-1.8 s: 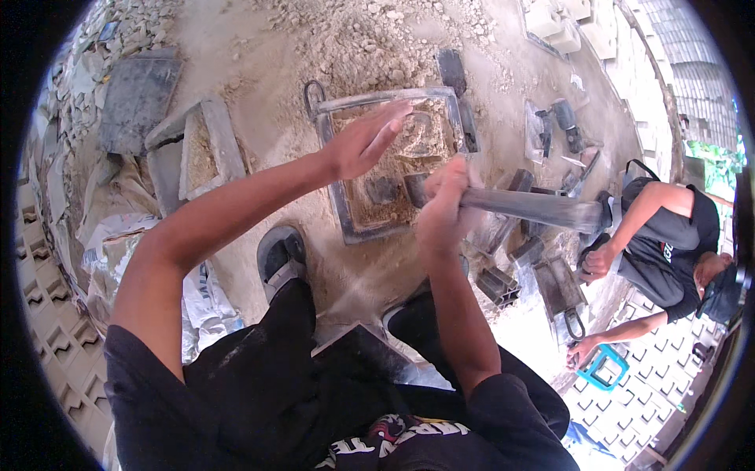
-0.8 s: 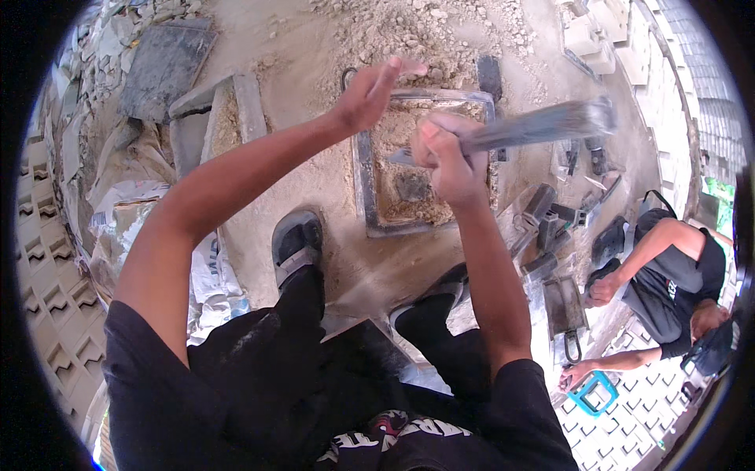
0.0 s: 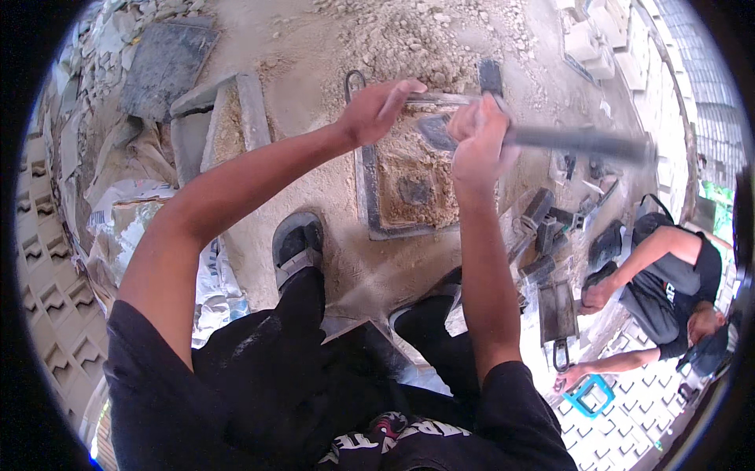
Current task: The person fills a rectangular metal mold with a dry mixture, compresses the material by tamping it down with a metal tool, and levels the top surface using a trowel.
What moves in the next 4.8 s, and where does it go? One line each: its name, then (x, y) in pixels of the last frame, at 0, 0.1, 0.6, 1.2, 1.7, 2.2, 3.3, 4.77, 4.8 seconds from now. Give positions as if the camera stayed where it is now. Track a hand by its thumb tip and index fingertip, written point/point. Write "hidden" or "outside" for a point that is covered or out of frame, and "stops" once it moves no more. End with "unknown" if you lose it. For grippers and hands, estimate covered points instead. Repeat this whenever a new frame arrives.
metal tamper with flat square head: (519, 135) (498, 141) (493, 154) (631, 231) (603, 236) (548, 206) (552, 124) (490, 189) (490, 189)
trowel with dark blade: (491, 82) (491, 82) (491, 82) (491, 82) (491, 82) (491, 82) (491, 82) (455, 25) (454, 27)
left hand: (405, 87)/(418, 91) (411, 94)/(422, 92) (421, 124)/(427, 96) (461, 226)/(479, 172) (504, 199)/(518, 163) (470, 168)/(486, 144) (432, 157)/(457, 120) (448, 89)/(445, 61) (448, 87)/(444, 60)
right hand: (477, 97)/(467, 123) (477, 95)/(464, 120) (480, 113)/(463, 135) (619, 200)/(609, 226) (596, 207)/(581, 234) (521, 195)/(524, 215) (538, 111)/(532, 134) (457, 40)/(469, 50) (457, 43)/(468, 54)

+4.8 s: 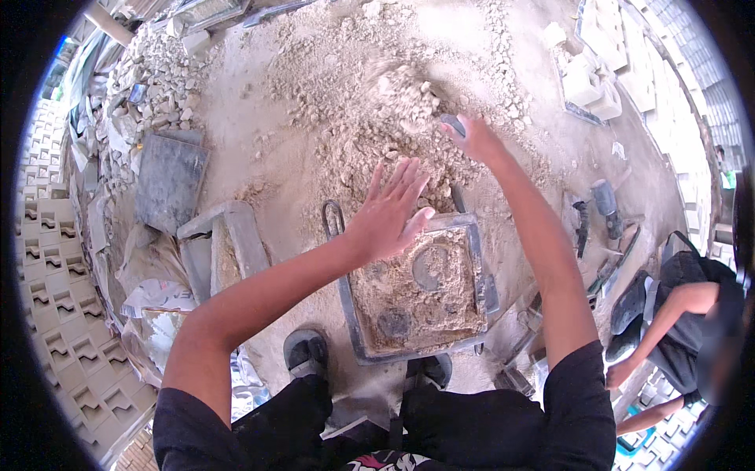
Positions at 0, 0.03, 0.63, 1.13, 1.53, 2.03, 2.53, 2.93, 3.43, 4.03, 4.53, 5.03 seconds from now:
trowel with dark blade: (439, 110) (438, 114) (473, 210) (468, 118) (420, 146) (470, 244) (519, 258) (523, 258) (526, 269) (507, 276) (510, 276) (503, 281)
left hand: (426, 210)/(423, 172) (426, 208)/(422, 171) (393, 194)/(405, 173) (393, 210)/(399, 189) (363, 183)/(369, 164) (388, 201)/(399, 184) (448, 259)/(447, 212) (482, 242)/(478, 218) (463, 330)/(485, 310) (390, 356)/(421, 343) (422, 344)/(449, 320) (394, 307)/(417, 275)
right hand: (444, 127)/(461, 131) (444, 131)/(461, 137) (496, 233)/(508, 229) (469, 137)/(483, 149) (427, 156)/(440, 155) (486, 260)/(501, 249) (519, 295)/(535, 283) (519, 294)/(533, 286) (519, 303)/(532, 294) (504, 308)/(517, 298) stops

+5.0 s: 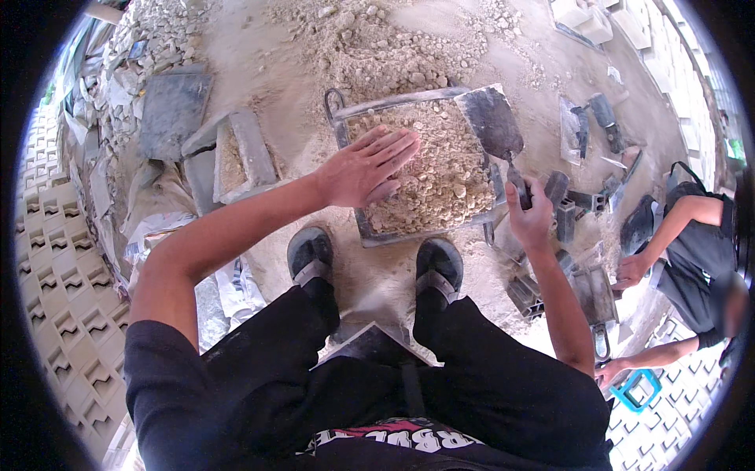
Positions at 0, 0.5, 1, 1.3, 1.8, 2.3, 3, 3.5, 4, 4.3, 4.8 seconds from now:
metal tamper with flat square head: (497, 179) (497, 179) (497, 179) (497, 179) (497, 179) (481, 152) (484, 129) (619, 194) (586, 215) (591, 201) (573, 192)
trowel with dark blade: (504, 144) (497, 139) (507, 130) (518, 123) (509, 98) stops
left hand: (397, 183)/(417, 145) (409, 153)/(413, 109) (451, 207)/(475, 166) (474, 181)/(487, 139) (468, 152)/(483, 125) (463, 157)/(481, 130) (463, 187)/(476, 145) (479, 199)/(490, 157) (482, 131)/(499, 139) (469, 112)/(490, 125) (459, 95)/(478, 99)
right hand: (508, 185)/(518, 180) (502, 184)/(514, 180) (507, 177)/(521, 167) (518, 158)/(524, 154) (498, 123)/(510, 113) (468, 130)/(469, 128) (483, 130)/(492, 123) (621, 166)/(589, 188) (612, 201)/(590, 199) (594, 177)/(577, 182) (572, 154)/(555, 168)

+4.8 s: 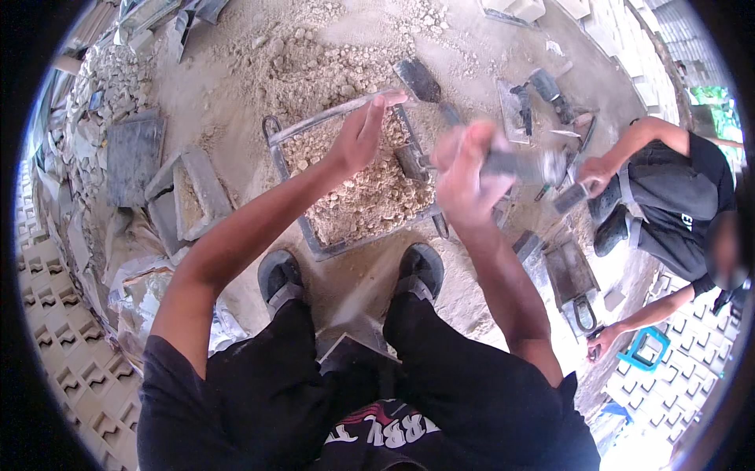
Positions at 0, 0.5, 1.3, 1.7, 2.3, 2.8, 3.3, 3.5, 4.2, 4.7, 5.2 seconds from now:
metal tamper with flat square head: (493, 162) (463, 117) (448, 64) (470, 123) (477, 150) (483, 190) (499, 205) (490, 222) (502, 266) (517, 164) (491, 120)
left hand: (378, 98)/(403, 97) (370, 96)/(392, 93) (358, 87)/(374, 72) (369, 92)/(389, 77) (391, 114)/(400, 96) (397, 141)/(400, 116) (387, 134)/(391, 107) (407, 173)/(409, 138) (387, 122)/(392, 98) (363, 92)/(378, 75) (367, 90)/(384, 82)
right hand: (481, 124)/(468, 143) (453, 74)/(441, 104) (432, 41)/(426, 79) (446, 69)/(434, 108) (471, 112)/(457, 153) (469, 148)/(455, 180) (490, 169)/(477, 202) (474, 173)/(464, 202) (467, 208)/(461, 231) (469, 121)/(456, 160) (458, 75)/(451, 122)

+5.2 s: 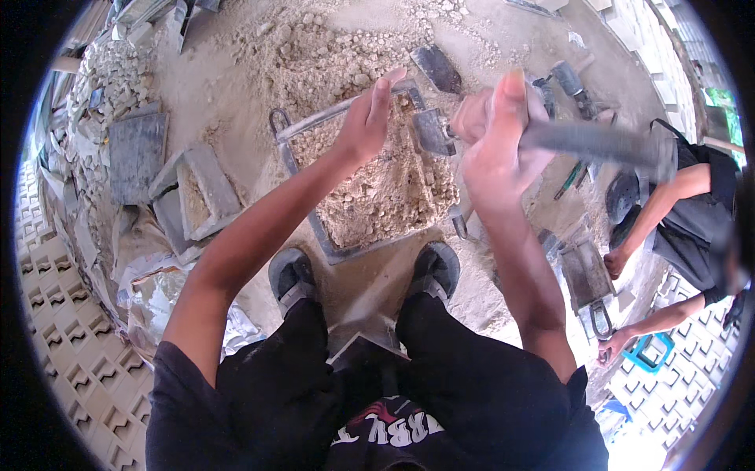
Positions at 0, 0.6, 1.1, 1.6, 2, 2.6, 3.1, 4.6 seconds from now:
metal tamper with flat square head: (533, 134) (493, 80) (525, 103) (505, 107) (498, 113) (531, 123) (525, 138) (580, 178)
left hand: (385, 82)/(403, 72) (361, 123)/(348, 95) (374, 70)/(388, 58) (389, 82)/(399, 65) (392, 81)/(405, 65) (400, 152)/(398, 111) (389, 59)/(393, 40) (424, 105)/(425, 83)
right hand: (497, 77)/(485, 129) (469, 42)/(452, 80) (496, 49)/(483, 100) (479, 69)/(464, 112) (487, 65)/(478, 115) (502, 88)/(488, 129) (498, 98)/(486, 137) (573, 138)/(552, 173)

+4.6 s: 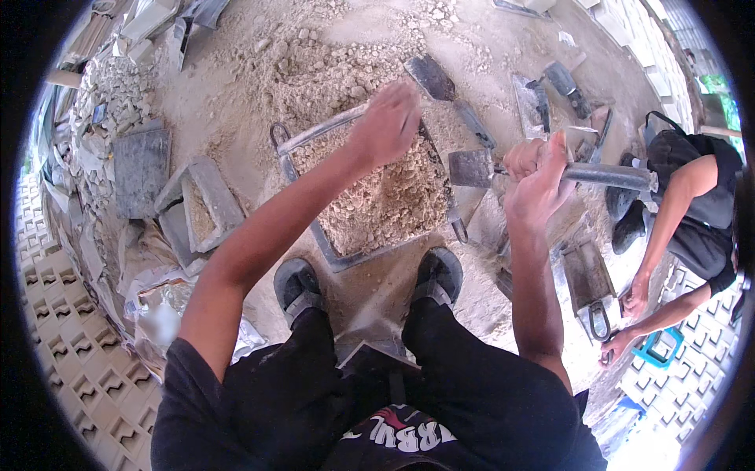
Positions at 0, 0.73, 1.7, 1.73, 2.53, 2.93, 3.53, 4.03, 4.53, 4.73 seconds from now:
metal tamper with flat square head: (571, 172) (497, 124) (553, 112) (552, 115) (574, 136) (468, 104) (449, 87) (456, 75) (474, 129) (497, 141)
left hand: (416, 113)/(416, 92) (371, 101)/(389, 84) (434, 141)/(424, 99) (433, 140)/(426, 98) (388, 100)/(412, 89) (385, 94)/(392, 75) (392, 73)/(379, 56) (360, 59)/(375, 49) (395, 126)/(403, 101) (396, 130)/(403, 110)
right hand: (560, 133)/(543, 169) (453, 77)/(447, 117) (535, 70)/(526, 112) (534, 73)/(526, 115) (554, 89)/(533, 123) (441, 61)/(445, 100) (414, 60)/(420, 98) (425, 46)/(429, 83) (449, 81)/(447, 123) (463, 97)/(458, 142)

